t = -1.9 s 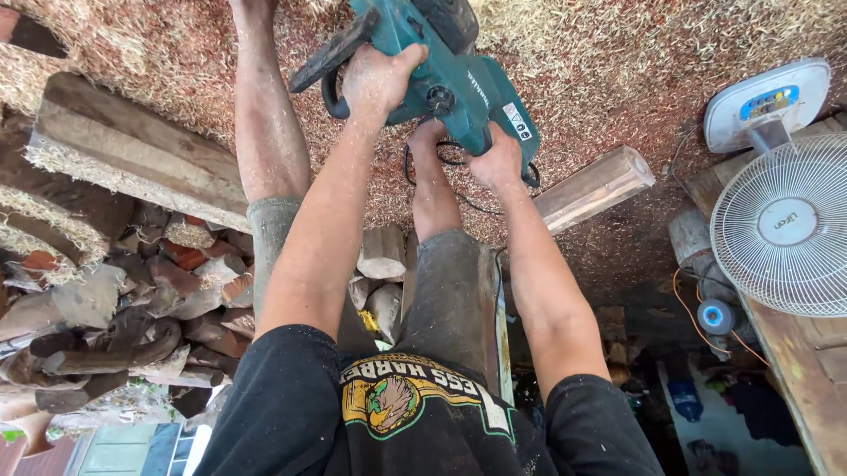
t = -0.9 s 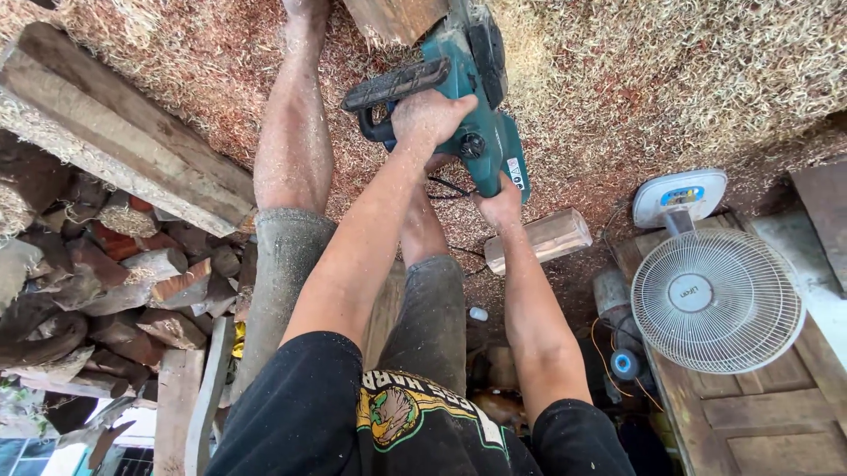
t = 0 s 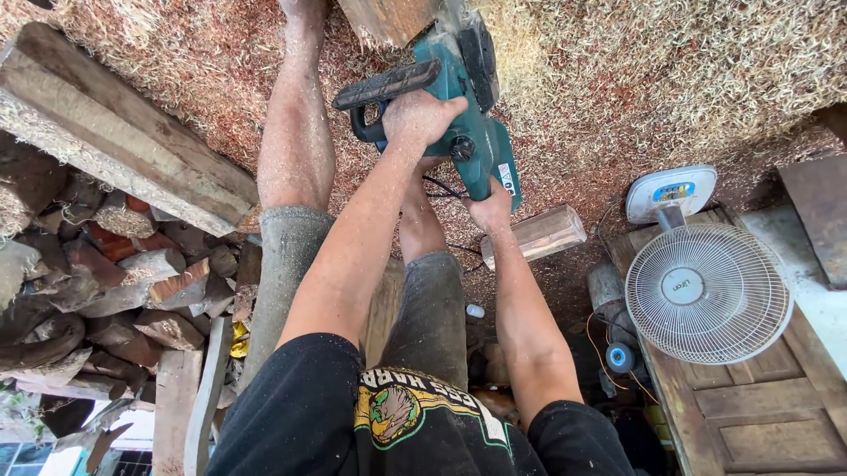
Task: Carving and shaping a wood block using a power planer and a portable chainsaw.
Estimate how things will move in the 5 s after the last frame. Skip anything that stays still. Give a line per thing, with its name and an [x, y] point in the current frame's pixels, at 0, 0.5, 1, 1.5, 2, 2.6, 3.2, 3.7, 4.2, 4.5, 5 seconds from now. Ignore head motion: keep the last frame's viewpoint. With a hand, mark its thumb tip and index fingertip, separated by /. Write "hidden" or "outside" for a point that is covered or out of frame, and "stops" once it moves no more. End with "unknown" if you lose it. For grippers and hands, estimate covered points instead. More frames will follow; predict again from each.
teal Makita electric chainsaw: [459, 114] [459, 114] [459, 115] [460, 118] [455, 151] [419, 94] [418, 89] [417, 83] [420, 85] [419, 88] [427, 99]
left hand: [464, 106]/[431, 110] [463, 107]/[431, 116] [463, 108]/[432, 117] [465, 110]/[429, 115] [459, 145]/[417, 146] [416, 48]/[371, 55] [419, 48]/[375, 52] [418, 41]/[370, 41] [419, 40]/[377, 40] [420, 43]/[376, 43] [427, 58]/[381, 57]
right hand: [465, 199]/[477, 184] [466, 199]/[476, 184] [464, 203]/[476, 188] [463, 201]/[479, 184] [454, 240]/[476, 233] [428, 200]/[452, 190] [425, 200]/[450, 187] [428, 197]/[449, 187] [428, 200]/[447, 189] [430, 202]/[448, 191] [434, 207]/[452, 197]

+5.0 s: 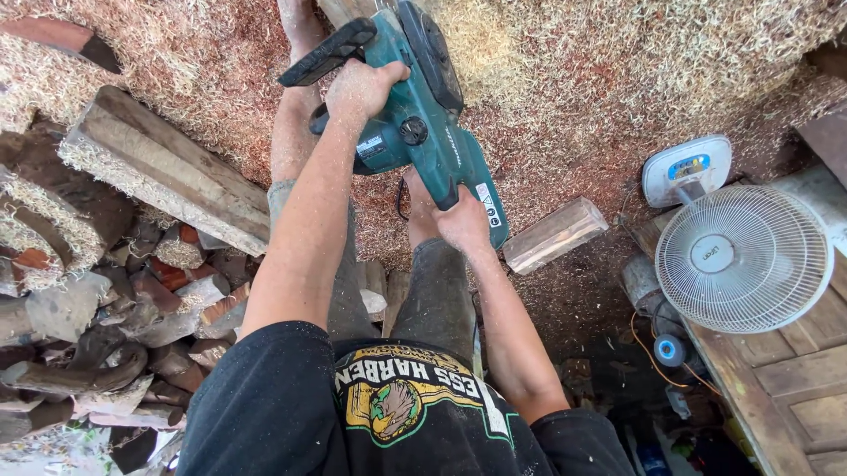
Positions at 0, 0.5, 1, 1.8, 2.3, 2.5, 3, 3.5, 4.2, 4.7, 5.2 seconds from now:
teal Makita electric chainsaw: [413, 110] [434, 115] [443, 113] [441, 116] [445, 117] [445, 117] [445, 116] [448, 115] [437, 118] [445, 120] [441, 142]
left hand: [406, 73]/[369, 80] [431, 87]/[393, 96] [441, 88]/[425, 91] [431, 86]/[416, 85] [436, 88]/[419, 88] [436, 88]/[421, 90] [439, 84]/[423, 91] [440, 84]/[425, 91] [425, 82]/[406, 81] [426, 90]/[410, 93] [447, 149]/[416, 147]
right hand: [434, 209]/[451, 199] [454, 194]/[462, 175] [463, 181]/[466, 164] [456, 177]/[461, 157] [462, 178]/[468, 165] [462, 180]/[467, 163] [462, 183]/[466, 166] [460, 179]/[465, 164] [456, 173]/[463, 151] [462, 176]/[473, 154] [473, 210]/[486, 179]

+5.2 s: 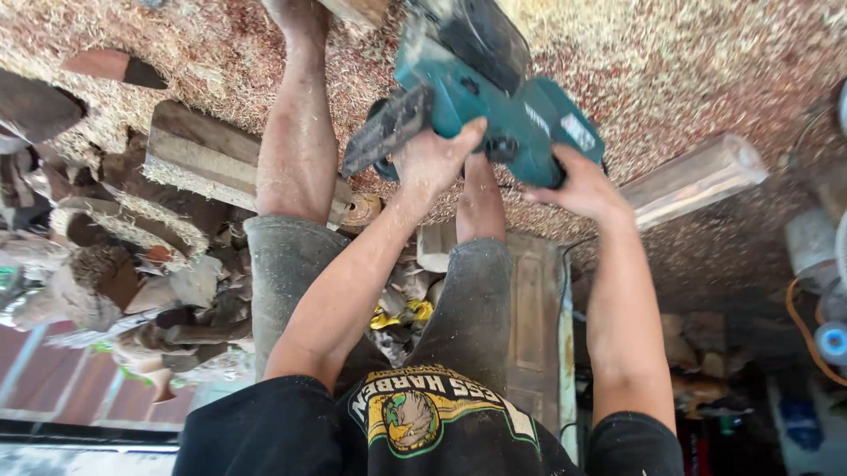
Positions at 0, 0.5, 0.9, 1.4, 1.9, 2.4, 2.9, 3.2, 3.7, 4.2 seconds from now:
teal Makita electric chainsaw: [483, 108] [507, 224] [509, 224] [493, 212] [484, 201] [479, 202] [491, 133] [528, 75] [527, 55] [527, 54]
left hand: [481, 128]/[449, 122] [487, 271]/[472, 222] [483, 265]/[474, 221] [458, 255]/[462, 220] [451, 241]/[445, 192] [439, 238]/[442, 197] [488, 167]/[460, 170] [534, 91]/[497, 70] [526, 56]/[485, 44] [527, 48]/[493, 42]
right hand: [534, 191]/[555, 144] [561, 113]/[550, 130] [568, 91]/[559, 93] [553, 117]/[531, 98] [576, 126]/[565, 88] [618, 87]/[623, 60] [536, 230]/[570, 183] [551, 156]/[573, 131] [551, 126]/[573, 107] [551, 124]/[567, 100]

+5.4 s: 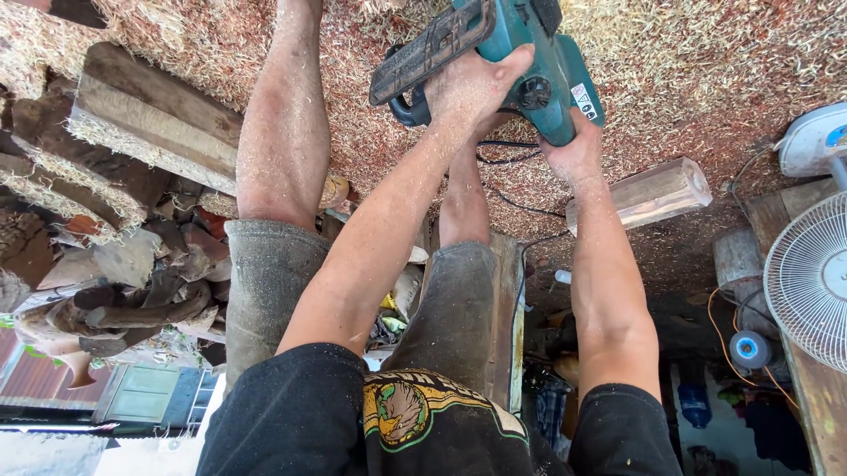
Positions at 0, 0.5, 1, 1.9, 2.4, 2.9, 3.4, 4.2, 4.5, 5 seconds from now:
teal Makita electric chainsaw: [521, 56] [522, 56] [520, 54] [517, 53] [517, 55] [517, 55] [515, 51] [521, 58] [528, 70] [531, 72]
left hand: [530, 57]/[483, 36] [529, 57]/[476, 30] [525, 56]/[473, 25] [523, 53]/[466, 19] [521, 53]/[467, 15] [518, 51]/[464, 3] [518, 45]/[461, 1] [520, 50]/[479, 34] [529, 46]/[495, 48] [535, 50]/[500, 43]

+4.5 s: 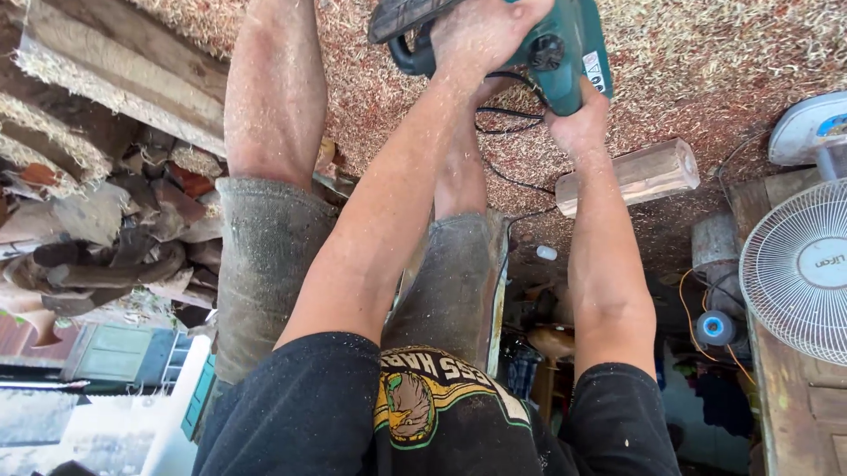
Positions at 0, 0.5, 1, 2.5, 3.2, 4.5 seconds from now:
teal Makita electric chainsaw: [540, 33] [542, 37] [540, 31] [537, 15] [532, 21] [523, 48]
left hand: [548, 2]/[507, 5] [552, 8]/[512, 1] outside/[505, 7] outside outside [531, 38]/[477, 32]
right hand: [551, 108]/[561, 85] [553, 109]/[562, 88] [552, 114]/[561, 91] [547, 122]/[561, 97] [546, 115]/[560, 92] [538, 159]/[557, 141]

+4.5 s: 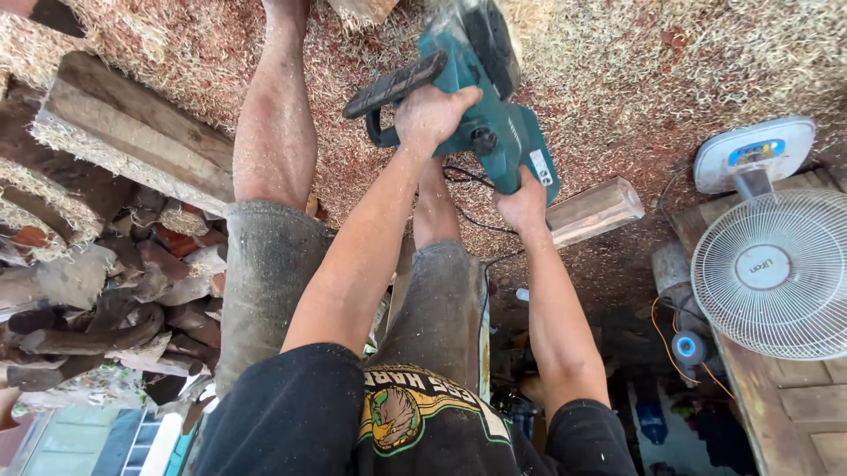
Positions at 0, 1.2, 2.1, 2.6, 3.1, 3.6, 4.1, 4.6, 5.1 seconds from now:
teal Makita electric chainsaw: [475, 106] [439, 88] [429, 69] [437, 80] [457, 110] [429, 65] [463, 101] [472, 88] [476, 86]
left hand: [478, 97]/[437, 95] [435, 51]/[392, 56] [419, 23]/[402, 8] [429, 40]/[395, 33] [456, 82]/[416, 86] [417, 11]/[395, 4] [461, 71]/[416, 72] [468, 51]/[427, 58] [472, 45]/[431, 36]
right hand: [499, 192]/[512, 177] [472, 195]/[485, 177] [463, 183]/[477, 167] [471, 192]/[484, 175] [486, 214]/[498, 198] [463, 180]/[480, 161] [491, 203]/[501, 187] [496, 174]/[509, 155] [499, 159]/[509, 142]

